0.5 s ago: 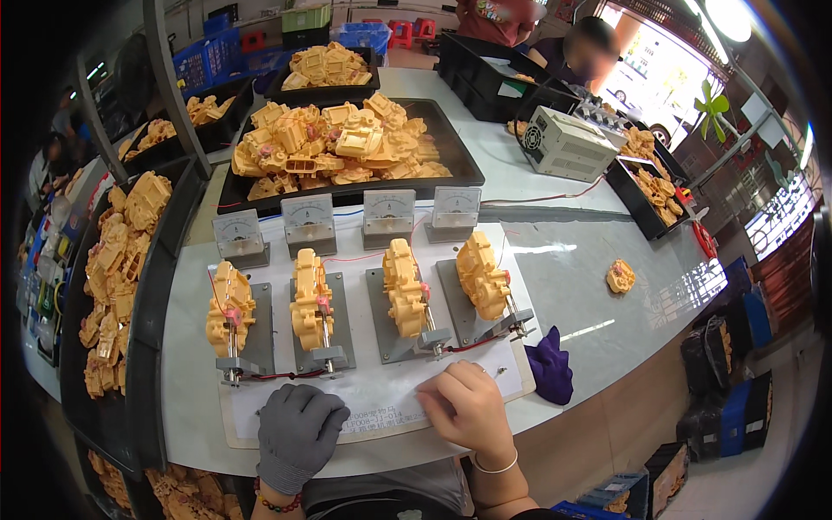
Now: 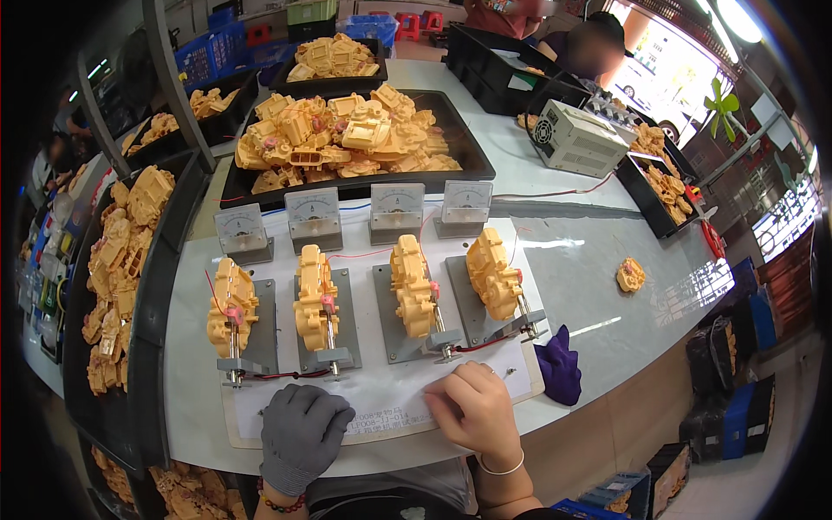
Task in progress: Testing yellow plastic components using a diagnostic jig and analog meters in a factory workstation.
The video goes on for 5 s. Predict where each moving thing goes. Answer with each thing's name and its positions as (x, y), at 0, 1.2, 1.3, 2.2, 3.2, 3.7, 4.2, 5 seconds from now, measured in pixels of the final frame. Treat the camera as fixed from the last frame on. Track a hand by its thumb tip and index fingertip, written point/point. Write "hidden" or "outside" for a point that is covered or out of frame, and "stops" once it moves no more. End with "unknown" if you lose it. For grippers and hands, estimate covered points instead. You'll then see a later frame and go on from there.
left hand: (348, 414)/(339, 408) (333, 419)/(330, 413) (332, 421)/(329, 414) (340, 424)/(335, 414) stops

